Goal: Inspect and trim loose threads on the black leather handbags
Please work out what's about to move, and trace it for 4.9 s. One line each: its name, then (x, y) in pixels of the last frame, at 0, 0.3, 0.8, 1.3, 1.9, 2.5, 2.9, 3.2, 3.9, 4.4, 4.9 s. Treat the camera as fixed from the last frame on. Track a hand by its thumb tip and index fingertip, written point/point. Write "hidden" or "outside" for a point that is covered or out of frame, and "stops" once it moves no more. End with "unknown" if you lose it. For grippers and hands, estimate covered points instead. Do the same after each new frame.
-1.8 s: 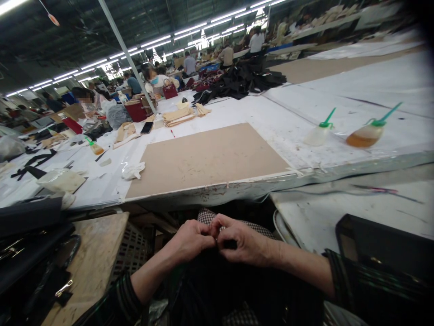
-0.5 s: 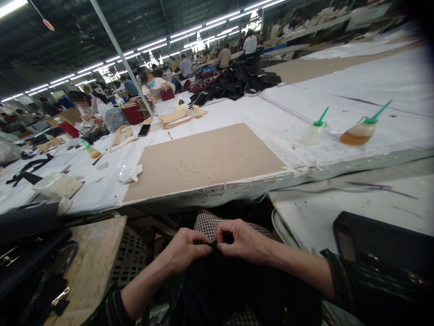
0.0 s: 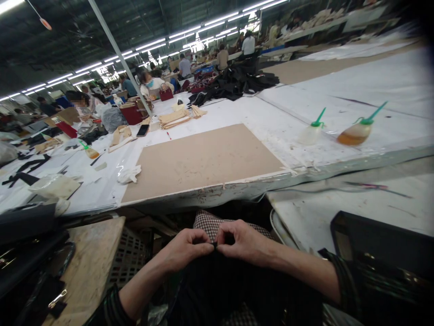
black leather handbag: (234, 288) (240, 287) (244, 285) (244, 286) (241, 287) (236, 288) (237, 292) (239, 288) (237, 288) stops
left hand: (215, 249)/(213, 252) (213, 249)/(211, 253) (218, 244)/(219, 248) (218, 249)/(217, 250) (217, 250)/(214, 252) (213, 263)/(207, 252) (213, 274)/(208, 254) (210, 245)/(212, 245) (209, 253)/(210, 248) stops
right hand: (224, 248)/(221, 248) (233, 251)/(226, 246) (231, 251)/(227, 251) (231, 249)/(237, 256) (231, 255)/(229, 258) (231, 262)/(230, 259) (232, 266)/(231, 262) (235, 261)/(228, 257) (220, 247)/(218, 244) (217, 247)/(214, 246) (219, 250)/(216, 250)

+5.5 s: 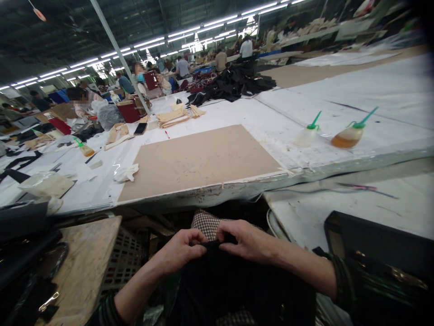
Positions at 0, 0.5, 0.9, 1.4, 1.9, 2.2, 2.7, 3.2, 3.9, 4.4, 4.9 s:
black leather handbag: (237, 288) (239, 288) (239, 290) (243, 290) (243, 290) (242, 290) (245, 292) (244, 293) (244, 294) (245, 291) (245, 283)
left hand: (209, 253)/(208, 249) (210, 252)/(210, 249) (209, 251)/(212, 248) (213, 258)/(216, 251) (217, 258)/(219, 251) (219, 250)/(220, 256) (218, 251)/(217, 257) (222, 255)/(225, 258) (226, 253)/(224, 256) (217, 248)/(216, 252) (218, 241)/(217, 247)
right hand: (224, 247)/(222, 243) (224, 247)/(220, 246) (224, 255)/(222, 257) (227, 250)/(228, 251) (228, 249)/(228, 250) (229, 252)/(229, 252) (239, 256)/(230, 256) (232, 254)/(227, 256) (238, 257)/(233, 261) (242, 253)/(227, 253) (244, 253)/(234, 254)

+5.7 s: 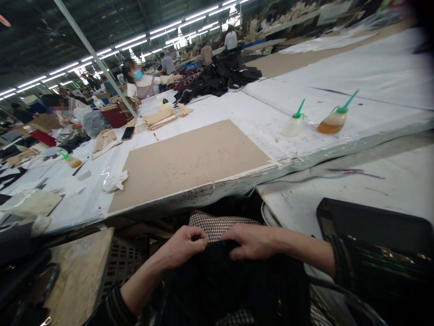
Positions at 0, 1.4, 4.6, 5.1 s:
black leather handbag: (236, 284) (231, 296) (220, 292) (204, 298)
left hand: (208, 245)/(208, 250) (199, 272)/(199, 260) outside outside
right hand: (235, 259)/(224, 256) (255, 269)/(246, 267) unknown

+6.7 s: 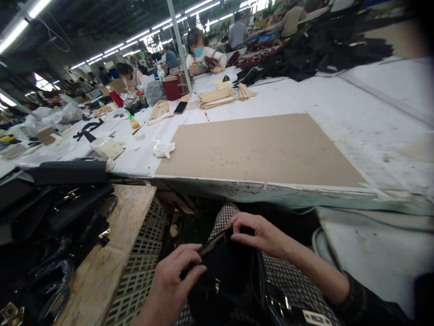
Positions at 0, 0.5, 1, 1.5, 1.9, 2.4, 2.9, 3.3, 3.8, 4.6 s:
black leather handbag: (229, 283) (234, 284) (233, 281) (232, 282) (228, 285) (227, 288) (226, 291) (228, 290) (229, 289) (228, 286)
left hand: (200, 265)/(203, 267) (203, 266)/(205, 271) (203, 251)/(203, 263) (204, 246)/(198, 249) (203, 255)/(202, 265) (197, 261)/(194, 254) (192, 259)/(195, 260) (194, 258)/(194, 263) (192, 257)/(193, 262) (192, 263)/(189, 259)
right hand: (232, 236)/(239, 239) (235, 243)/(238, 241) (232, 232)/(238, 235) (232, 231)/(241, 237) (231, 232)/(239, 239) (231, 234)/(239, 241) (230, 236)/(238, 242) (232, 235)/(239, 243) (230, 236)/(237, 243) (231, 235)/(228, 233)

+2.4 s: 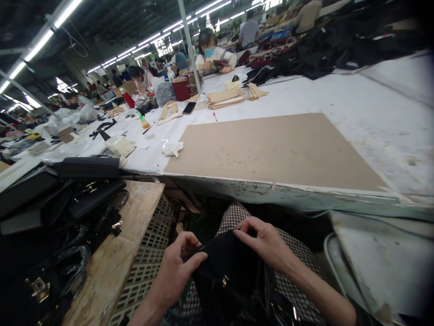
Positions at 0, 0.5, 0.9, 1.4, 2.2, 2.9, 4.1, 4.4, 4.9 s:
black leather handbag: (232, 281) (231, 283) (234, 282) (234, 282) (233, 279) (235, 285) (242, 287) (243, 289) (241, 295)
left hand: (204, 253)/(201, 247) (199, 251)/(201, 252) (200, 250)/(201, 255) (199, 250)/(200, 254) (198, 254)/(196, 251) (202, 258)/(201, 254) (208, 253)/(213, 256) (208, 250)/(212, 254) (204, 252)/(207, 255)
right hand: (237, 230)/(245, 238) (237, 232)/(244, 239) (238, 232)/(246, 239) (236, 232)/(243, 239) (238, 232)/(235, 229) (212, 253)/(210, 253) (226, 246)/(226, 245) stops

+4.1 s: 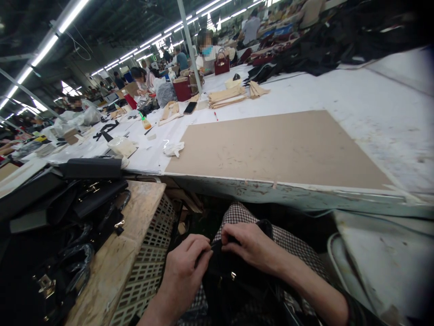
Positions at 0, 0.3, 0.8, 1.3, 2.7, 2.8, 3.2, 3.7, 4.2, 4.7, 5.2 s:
black leather handbag: (241, 286) (242, 288) (240, 294) (241, 297) (237, 299) stops
right hand: (225, 246)/(225, 244) (226, 247)/(225, 244) (224, 249)/(222, 246) (224, 249)/(223, 247) (216, 249)/(216, 244) (216, 249)/(214, 247) (214, 250)/(211, 251) (214, 253)/(212, 255) (216, 252)/(213, 253) (215, 253)/(210, 254) (216, 254)/(212, 256)

